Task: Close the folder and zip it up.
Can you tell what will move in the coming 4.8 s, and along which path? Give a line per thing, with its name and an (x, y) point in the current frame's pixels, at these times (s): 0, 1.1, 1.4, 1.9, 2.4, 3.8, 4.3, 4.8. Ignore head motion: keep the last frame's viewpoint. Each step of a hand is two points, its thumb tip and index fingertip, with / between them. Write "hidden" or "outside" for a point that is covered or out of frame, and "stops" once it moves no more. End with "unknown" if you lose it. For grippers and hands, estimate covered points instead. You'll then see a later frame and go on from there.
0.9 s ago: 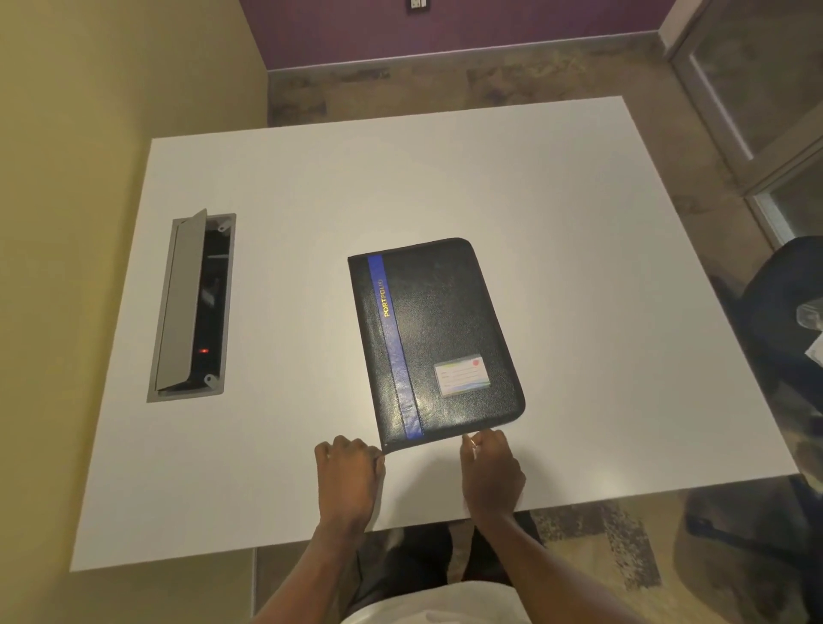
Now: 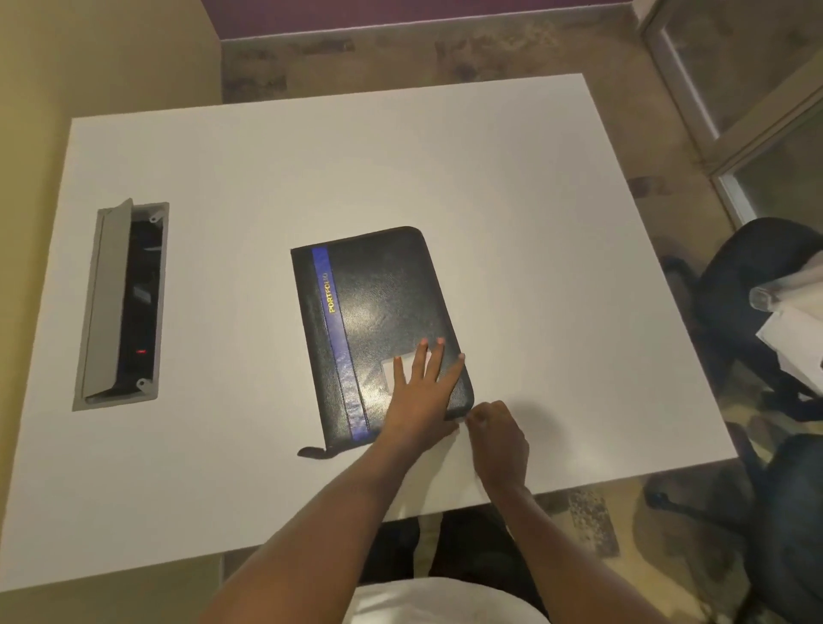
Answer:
black zippered portfolio folder with blue stripe: (379, 336) (380, 329) (376, 324) (377, 320) (382, 320) (375, 303) (379, 312) (383, 324)
left hand: (459, 420)/(456, 354) (447, 426)/(456, 362) (433, 426)/(445, 373) (381, 235)/(360, 210) (382, 232)/(371, 223) (323, 246)/(313, 234) (330, 258)/(301, 234) (336, 329)/(305, 317)
right hand: (474, 412)/(470, 422) (450, 287)/(456, 296) (443, 258)/(449, 266) (445, 260)/(449, 266) (445, 235)/(443, 235) (318, 222)/(322, 224) (353, 211)/(350, 185) (421, 311)/(452, 278)

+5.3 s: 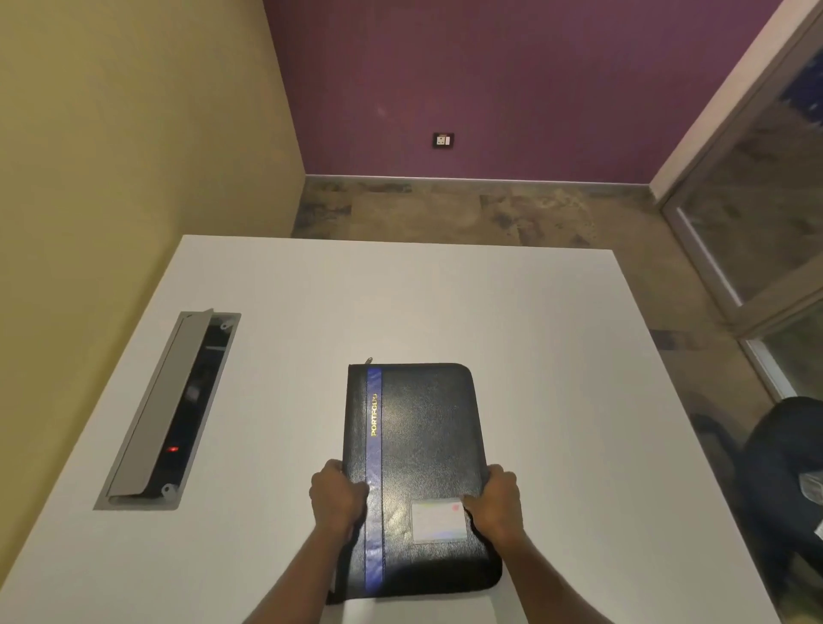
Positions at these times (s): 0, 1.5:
black zippered portfolio folder with blue stripe: (415, 472) (317, 330)
left hand: (368, 492)/(348, 476) (272, 346)/(260, 339)
right hand: (464, 500)/(484, 483) (358, 351)/(366, 336)

